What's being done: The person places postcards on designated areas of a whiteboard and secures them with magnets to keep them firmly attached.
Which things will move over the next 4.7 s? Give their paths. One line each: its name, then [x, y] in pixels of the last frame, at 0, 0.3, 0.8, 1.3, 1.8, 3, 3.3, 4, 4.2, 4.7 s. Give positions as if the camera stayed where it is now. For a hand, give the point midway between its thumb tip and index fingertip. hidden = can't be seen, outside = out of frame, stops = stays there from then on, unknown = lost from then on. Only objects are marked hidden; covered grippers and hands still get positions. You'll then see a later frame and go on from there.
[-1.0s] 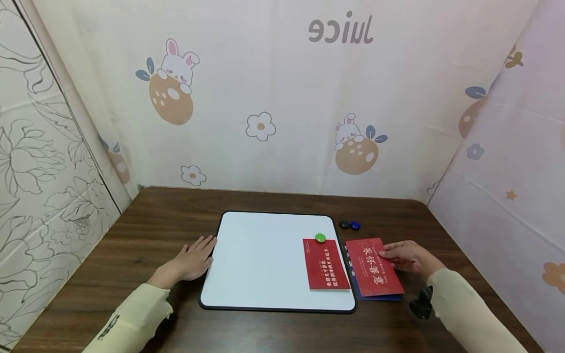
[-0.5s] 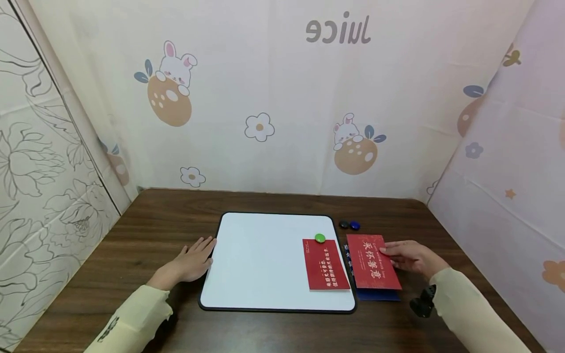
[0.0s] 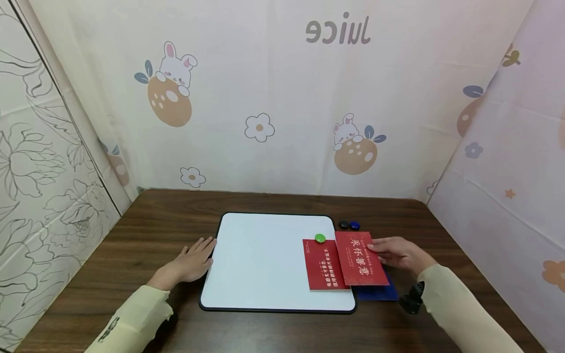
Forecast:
red postcard with four large characters: [361, 258] [355, 256] [344, 250] [332, 250] [319, 251] [289, 254] [286, 257] [282, 259] stops
right hand: [377, 247] [373, 244] [365, 239] [352, 237] [339, 237] [311, 238] [306, 241] [303, 244] [303, 246] [302, 250]

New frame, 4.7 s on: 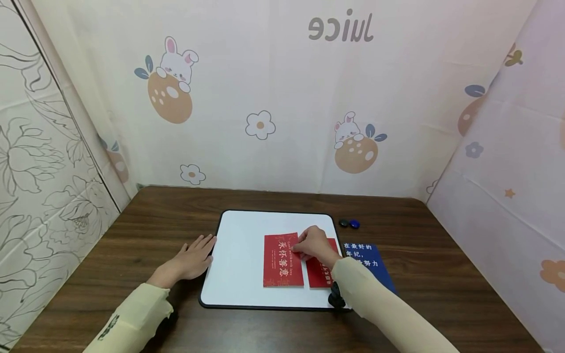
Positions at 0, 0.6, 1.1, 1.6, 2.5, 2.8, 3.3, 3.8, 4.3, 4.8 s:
right hand: [303, 248] [303, 248] [302, 249] [302, 248] [303, 248] [303, 248] [303, 249] [301, 251] [312, 238] [333, 223]

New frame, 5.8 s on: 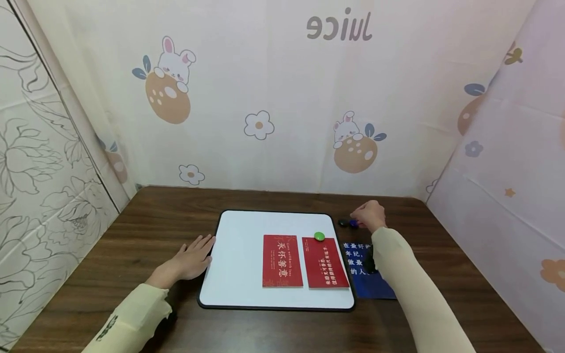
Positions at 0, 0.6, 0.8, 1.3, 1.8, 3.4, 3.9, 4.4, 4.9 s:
blue round magnet: [354, 224] [354, 224] [354, 224] [354, 223] [354, 223] [350, 224] [346, 222] [337, 219] [328, 218]
right hand: [363, 216] [369, 220] [369, 221] [368, 222] [369, 221] [367, 222] [363, 220] [351, 217] [341, 216]

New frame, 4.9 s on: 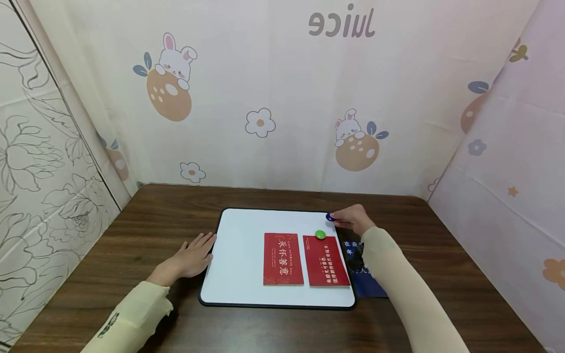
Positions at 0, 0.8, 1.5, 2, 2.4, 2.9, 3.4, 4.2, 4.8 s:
blue round magnet: [329, 217] [312, 219] [298, 223] [288, 226] [284, 230] stops
right hand: [343, 214] [324, 217] [310, 221] [298, 223] [293, 227] [292, 228] stops

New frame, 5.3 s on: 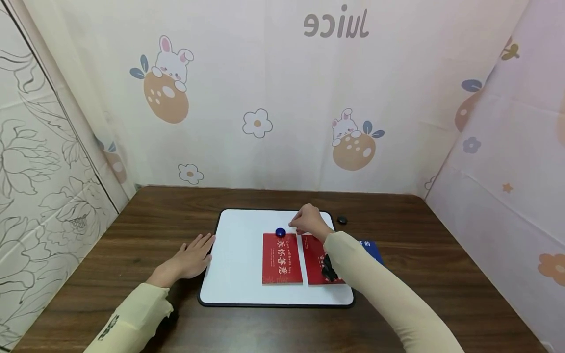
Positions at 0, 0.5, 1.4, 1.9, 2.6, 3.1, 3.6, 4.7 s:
blue postcard with white text: [372, 251] [372, 251] [372, 251] [372, 251] [372, 251] [369, 267] stops
right hand: [298, 225] [315, 221] [350, 224] [371, 237] [388, 253] stops

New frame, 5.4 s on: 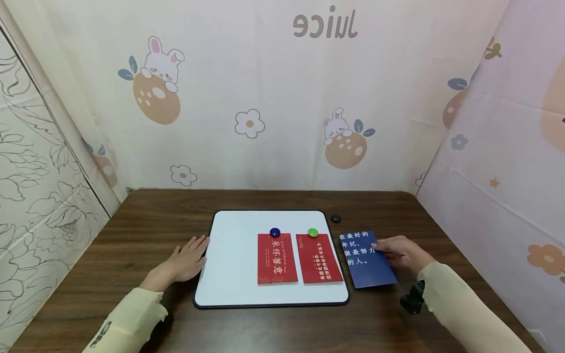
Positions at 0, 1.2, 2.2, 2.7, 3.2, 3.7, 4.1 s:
blue postcard with white text: [367, 259] [341, 244] [316, 240] [304, 239] [288, 244] [272, 246] [256, 247]
right hand: [386, 246] [361, 234] [335, 228] [323, 227] [307, 231] [291, 231] [277, 232]

